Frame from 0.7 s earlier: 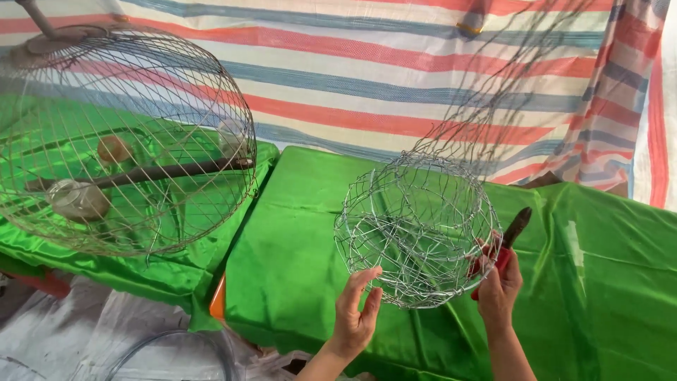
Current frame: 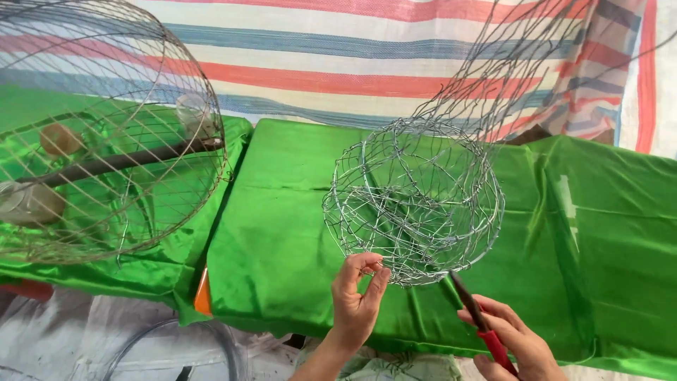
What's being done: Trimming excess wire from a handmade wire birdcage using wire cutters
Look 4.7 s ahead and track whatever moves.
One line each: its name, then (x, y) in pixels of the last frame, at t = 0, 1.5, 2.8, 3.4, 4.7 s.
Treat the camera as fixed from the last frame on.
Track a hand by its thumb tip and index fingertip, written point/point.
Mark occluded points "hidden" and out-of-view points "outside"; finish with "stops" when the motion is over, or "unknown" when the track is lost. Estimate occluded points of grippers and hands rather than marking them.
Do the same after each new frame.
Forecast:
red-handled wire cutters: (482, 327) (447, 299) (451, 300) (453, 307) (439, 290)
left hand: (390, 273)/(382, 258) (406, 279)/(396, 266) (409, 275)/(392, 260) (404, 271)/(385, 265) (398, 268)/(391, 270)
right hand: (480, 364)/(461, 320) (456, 334)/(456, 302) (456, 344)/(454, 306) (463, 356)/(458, 306) (445, 319)/(450, 294)

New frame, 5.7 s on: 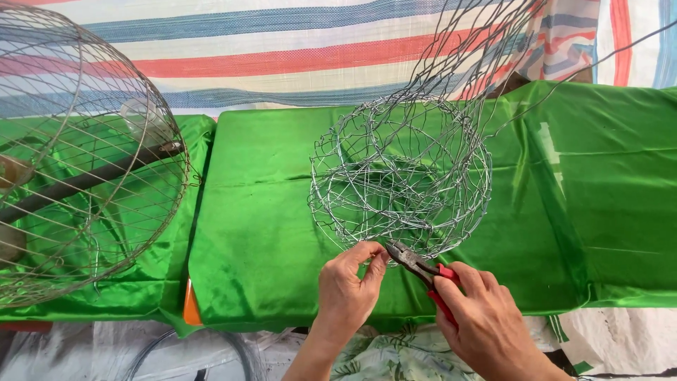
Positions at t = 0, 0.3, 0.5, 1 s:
right hand: (437, 304)/(438, 281) (436, 305)/(437, 281) (439, 321)/(433, 286) (443, 317)/(437, 284)

